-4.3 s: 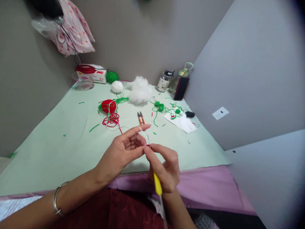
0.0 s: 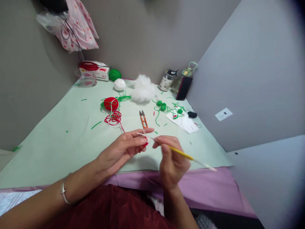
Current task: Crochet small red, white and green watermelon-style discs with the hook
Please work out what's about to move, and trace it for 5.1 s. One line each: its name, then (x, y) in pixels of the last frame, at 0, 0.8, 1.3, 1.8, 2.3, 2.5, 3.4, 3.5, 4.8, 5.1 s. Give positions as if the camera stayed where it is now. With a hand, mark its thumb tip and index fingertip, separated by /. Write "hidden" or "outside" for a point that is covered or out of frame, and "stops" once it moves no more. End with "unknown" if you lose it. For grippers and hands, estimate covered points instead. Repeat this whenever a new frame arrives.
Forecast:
yellow-handled crochet hook: (180, 153) (177, 151) (178, 147) (181, 152) (182, 151) (184, 153) (179, 143) (181, 145) (152, 184) (154, 179)
small red and white crochet disc: (145, 144) (148, 144) (149, 149) (150, 151) (149, 148) (149, 150) (147, 148) (146, 148) hidden (146, 142)
left hand: (151, 140)/(154, 131) (151, 136)/(156, 129) (144, 138)/(154, 135) (149, 132)/(158, 131) (148, 140)/(155, 134) (148, 142)/(155, 135) (151, 148)/(153, 133) (151, 147)/(153, 132) (154, 134)/(156, 131) (146, 134)/(151, 130)
right hand: (161, 144)/(155, 141) (160, 143)/(154, 142) (167, 144)/(161, 145) (164, 147)/(158, 148) (167, 146)/(160, 148) (166, 148)/(159, 149) (170, 140)/(163, 143) (170, 141)/(163, 144) (145, 157)/(138, 154) (148, 154)/(142, 150)

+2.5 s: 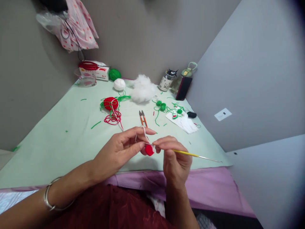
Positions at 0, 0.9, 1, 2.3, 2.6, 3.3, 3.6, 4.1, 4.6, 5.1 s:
yellow-handled crochet hook: (184, 153) (179, 142) (181, 144) (152, 183) (154, 179) (156, 185) (162, 181) (186, 157) (165, 167) (178, 143)
small red and white crochet disc: (149, 149) (147, 148) (146, 148) hidden (146, 142) (147, 144) (150, 144) (147, 147) (147, 148) (143, 147)
left hand: (148, 142)/(156, 135) (151, 148)/(153, 133) (152, 147)/(153, 132) (154, 134)/(156, 131) (146, 134)/(151, 130) (150, 141)/(154, 137) (153, 145)/(154, 130) (151, 142)/(152, 128) (153, 142)/(153, 126) (151, 141)/(154, 130)
right hand: (166, 148)/(159, 149) (170, 140)/(163, 143) (170, 141)/(163, 143) (145, 156)/(139, 154) (148, 153)/(142, 150) (151, 158)/(142, 154) (153, 156)/(144, 151) (168, 149)/(161, 147) (152, 147)/(147, 141) (166, 141)/(160, 142)

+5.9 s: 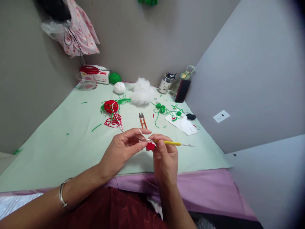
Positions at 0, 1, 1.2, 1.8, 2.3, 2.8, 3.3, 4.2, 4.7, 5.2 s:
yellow-handled crochet hook: (170, 143) (151, 171) (150, 163) (138, 137) (136, 139) (135, 140) (133, 136) (126, 131) (126, 132) (126, 134)
small red and white crochet disc: (151, 146) (149, 140) (145, 135) (138, 125) (133, 126) (133, 127) (129, 123) (125, 117) (126, 118) (127, 119)
orange thread snips: (142, 120) (142, 120) (142, 120) (142, 120) (142, 120) (144, 121) (145, 121) (136, 120) stops
left hand: (149, 143)/(151, 134) (150, 133)/(151, 125) (148, 129)/(149, 123) (144, 117)/(140, 113) (139, 119)/(134, 116) (139, 120)/(134, 118) (136, 117)/(129, 115) (128, 113)/(125, 112) (129, 115)/(127, 113) (129, 116)/(129, 112)
right hand: (159, 139)/(154, 140) (150, 152)/(145, 140) (148, 146)/(137, 134) (141, 116)/(139, 112) (135, 121)/(138, 124) (136, 121)/(137, 119) (144, 114)/(143, 118) (138, 120)/(137, 127) (137, 120)/(136, 126) (137, 121)/(137, 123)

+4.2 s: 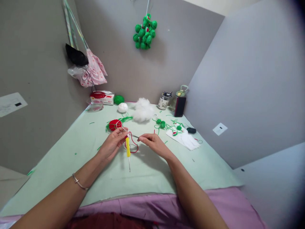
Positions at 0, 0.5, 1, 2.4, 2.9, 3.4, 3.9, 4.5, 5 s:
yellow-handled crochet hook: (128, 148) (128, 150) (128, 151) (127, 154) (126, 155) (136, 158) (160, 158) (166, 162) (171, 163)
small red and white crochet disc: (127, 135) (129, 136) (129, 137) (131, 140) (131, 141) (134, 144) (138, 148) (147, 158) (152, 165)
orange thread snips: (137, 137) (137, 137) (138, 136) (138, 140) (138, 139) (148, 144) stops
left hand: (130, 132)/(128, 130) (131, 133)/(130, 132) (131, 134)/(131, 130) (133, 138)/(134, 130) (133, 138)/(135, 131) (134, 134)/(134, 129) (144, 147)/(144, 136) (144, 155)/(144, 143) (123, 124)/(122, 135)
right hand: (139, 137)/(139, 144) (138, 138)/(138, 143) (138, 138)/(138, 140) (137, 141)/(138, 143) (139, 138)/(139, 143) (134, 149)/(128, 139) (147, 150)/(140, 145) (151, 154)/(153, 155) (155, 160)/(158, 160)

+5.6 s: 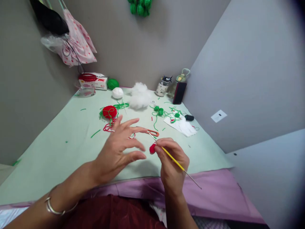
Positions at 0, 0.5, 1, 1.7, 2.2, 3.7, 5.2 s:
yellow-handled crochet hook: (173, 160) (167, 153) (169, 152) (175, 145) (179, 161) (180, 146) (177, 144)
small red and white crochet disc: (152, 149) (147, 146) (147, 146) (147, 148) (144, 147) (145, 148) (147, 148)
left hand: (149, 150)/(147, 149) (149, 143)/(152, 136) (148, 142)/(150, 131) (148, 146)/(151, 133) (147, 146)/(148, 132) (148, 144)/(150, 132) (149, 147)/(151, 134)
right hand: (154, 146)/(157, 147) (150, 144)/(153, 144) (153, 144)/(152, 142) (161, 142)/(156, 143) (158, 152)/(151, 149) (165, 145)/(157, 145) (164, 142)/(157, 144)

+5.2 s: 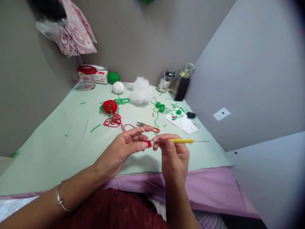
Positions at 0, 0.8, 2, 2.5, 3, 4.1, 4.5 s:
yellow-handled crochet hook: (181, 141) (184, 149) (161, 173) (170, 165) (181, 143) (162, 179) (175, 160)
small red and white crochet disc: (149, 144) (148, 143) hidden hidden (151, 144) (145, 139) (145, 141)
left hand: (152, 143)/(153, 129) (150, 139)/(152, 126) (151, 141)/(151, 127) (154, 142)/(154, 130) (152, 144)/(155, 132) (149, 138)/(146, 122) (148, 141)/(146, 124)
right hand: (167, 139)/(159, 140) (166, 143)/(159, 142) (153, 151)/(147, 144) (155, 146)/(150, 141) (165, 139)/(158, 140) (152, 154)/(146, 147) (157, 148)/(151, 144)

